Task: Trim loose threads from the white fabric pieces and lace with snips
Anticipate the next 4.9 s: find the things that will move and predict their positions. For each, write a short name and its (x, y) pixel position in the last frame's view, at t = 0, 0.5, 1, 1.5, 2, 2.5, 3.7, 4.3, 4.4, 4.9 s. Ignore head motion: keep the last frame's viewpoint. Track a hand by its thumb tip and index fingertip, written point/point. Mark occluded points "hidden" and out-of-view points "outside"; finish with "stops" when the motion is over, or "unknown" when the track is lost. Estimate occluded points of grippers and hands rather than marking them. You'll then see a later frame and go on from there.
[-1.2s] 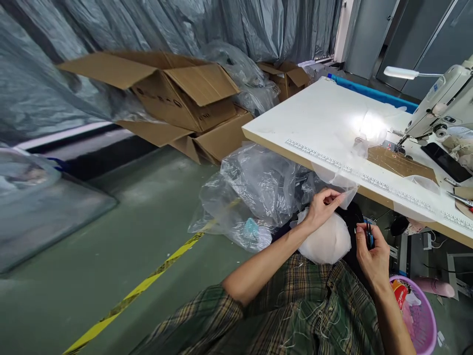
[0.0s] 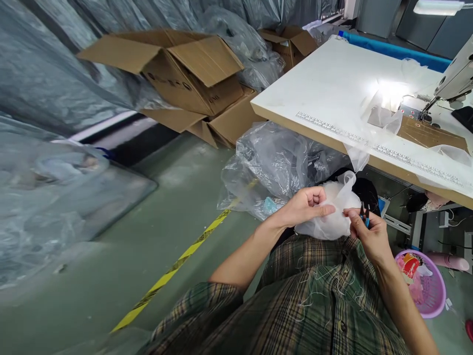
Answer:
blue-handled thread snips: (365, 216) (403, 234) (379, 223) (359, 213) (393, 222) (433, 266) (368, 214) (371, 216) (370, 214) (374, 211)
left hand: (340, 211)/(324, 208) (337, 200)/(329, 203) (334, 201)/(326, 203) (342, 211)/(335, 212) (343, 204)/(335, 208) (327, 194)/(322, 198) (346, 203)/(336, 209) (356, 212)/(348, 213) (359, 214)/(349, 216) (361, 204)/(356, 208)
right hand: (351, 211)/(345, 217) (396, 218)/(386, 215) unknown

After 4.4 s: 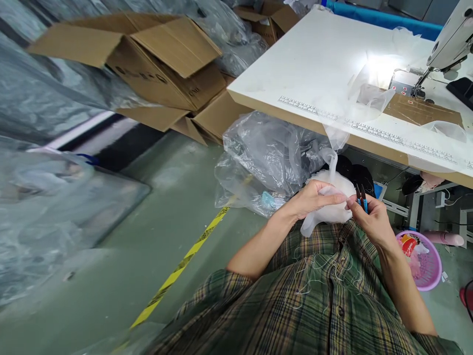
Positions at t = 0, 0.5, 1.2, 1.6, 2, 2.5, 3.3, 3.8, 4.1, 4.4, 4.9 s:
blue-handled thread snips: (362, 199) (366, 195) (375, 197) (376, 204) (370, 211) (377, 214) (366, 212) (372, 221) (374, 214) (385, 208) (371, 216)
chain of sheer white fabric pieces: (330, 197) (332, 197) (334, 197) (335, 198) (329, 185) (334, 191) stops
left hand: (350, 200)/(342, 203) (352, 190)/(348, 194) (355, 193)/(347, 197) (350, 194)/(348, 194) (357, 197)/(358, 197) (353, 196)/(355, 188) (354, 200)/(356, 192) (348, 193)/(348, 190) (347, 197)/(347, 190) (343, 205)/(349, 189) (346, 200)/(351, 189)
right hand: (345, 201)/(348, 209) (350, 194)/(348, 198) (358, 196)/(360, 203) (358, 197)/(360, 202) (359, 205)/(358, 205) (363, 204)/(360, 203) (356, 209)/(357, 216) (353, 214)/(354, 209) (356, 204)/(361, 207) (370, 201)/(375, 196) (357, 207)/(353, 207)

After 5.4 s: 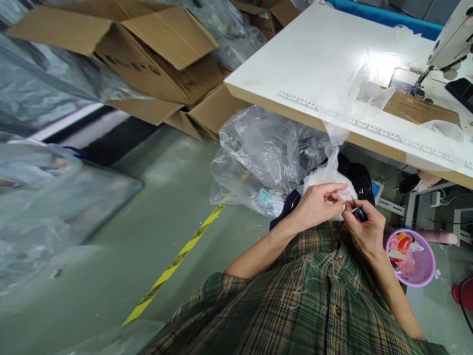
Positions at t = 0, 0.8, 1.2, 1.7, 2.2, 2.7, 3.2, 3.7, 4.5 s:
blue-handled thread snips: (359, 212) (366, 229) (359, 213) (373, 203) (363, 205) (350, 207) (334, 189) (322, 185) (333, 194)
chain of sheer white fabric pieces: (332, 186) (334, 189) (332, 189) (337, 199) (331, 197) (323, 193) (320, 189) stops
left hand: (343, 204)/(349, 185) (342, 202)/(347, 183) (345, 201)/(349, 187) (341, 176)/(345, 182) (338, 189)/(331, 196) (331, 205)/(329, 202) (323, 192)/(321, 193) (319, 187)/(320, 189) (322, 191)/(323, 194)
right hand: (347, 206)/(344, 207) (345, 228)/(345, 230) (349, 205)/(344, 202) (360, 197)/(352, 205) (353, 194)/(341, 202) (324, 212)/(328, 212) (330, 188)/(325, 203) (324, 178)/(324, 202) (318, 195)/(322, 201)

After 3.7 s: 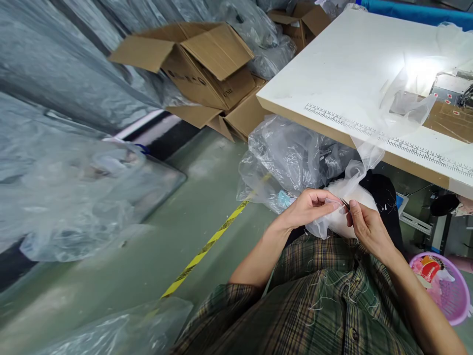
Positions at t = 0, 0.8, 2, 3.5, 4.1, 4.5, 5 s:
blue-handled thread snips: (347, 206) (357, 215) (382, 213) (351, 216) (345, 214) stops
left hand: (344, 208)/(343, 208) (346, 212)/(346, 214) (359, 177)/(356, 174) (339, 214)/(338, 211) (341, 212)/(338, 213) stops
right hand: (350, 200)/(346, 223) (341, 215)/(343, 220) (374, 206)/(367, 207) (354, 208)/(341, 224) (346, 207)/(341, 225) (346, 206)/(342, 223) (343, 209)/(345, 226)

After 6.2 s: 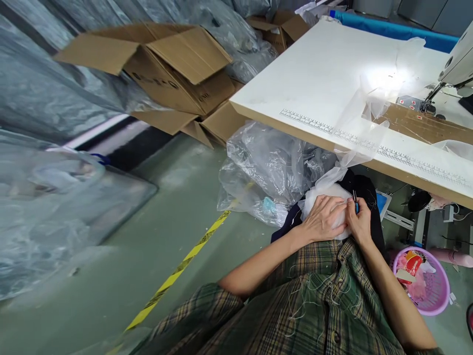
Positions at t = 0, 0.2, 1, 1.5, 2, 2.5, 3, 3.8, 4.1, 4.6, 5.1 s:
blue-handled thread snips: (356, 203) (349, 203) (362, 201) (343, 233) (339, 223) (330, 210) (342, 223) (376, 219) (381, 220) (386, 213) (335, 246)
chain of sheer white fabric pieces: (330, 202) (327, 199) (328, 204) (329, 207) (322, 215) (323, 212) (325, 212) (333, 209) (335, 208) (326, 217) (325, 207)
left hand: (345, 224)/(348, 207) (340, 221)/(342, 205) (331, 176)/(328, 178) (327, 215)/(334, 201) (328, 217)/(327, 216) (326, 216)/(325, 219) (332, 219)/(330, 222) (339, 187)/(336, 179) (360, 178)/(352, 175) (332, 211)/(324, 211) (329, 188)/(328, 190)
right hand: (349, 199)/(347, 205) (343, 197)/(342, 204) (349, 194)/(347, 199) (325, 227)/(320, 231) (341, 216)/(329, 231) (330, 209)/(331, 227) (326, 226)/(328, 227) (366, 214)/(364, 214) (371, 214)/(365, 214) (375, 203)/(369, 203) (315, 238)/(318, 236)

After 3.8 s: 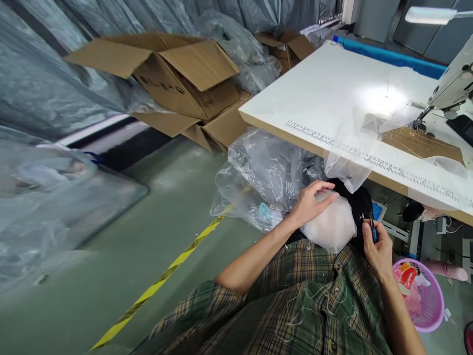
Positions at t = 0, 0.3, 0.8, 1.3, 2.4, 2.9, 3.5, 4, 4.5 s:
blue-handled thread snips: (372, 228) (377, 228) (382, 221) (334, 251) (336, 201) (336, 210) (364, 226) (363, 192) (339, 249)
left hand: (337, 195)/(335, 188) (358, 187)/(350, 184) (332, 218)/(323, 218) (329, 196)/(327, 198) (334, 207)/(333, 212) (334, 211)/(332, 217) (330, 209)/(335, 200) (325, 194)/(329, 190) (329, 222)/(324, 224)
right hand: (363, 223)/(361, 222) (368, 222)/(362, 223) (371, 211)/(366, 211) (315, 243)/(317, 242) (337, 198)/(338, 217) (335, 208)/(339, 224) (349, 222)/(354, 225) (347, 186)/(346, 191) (319, 245)/(320, 253)

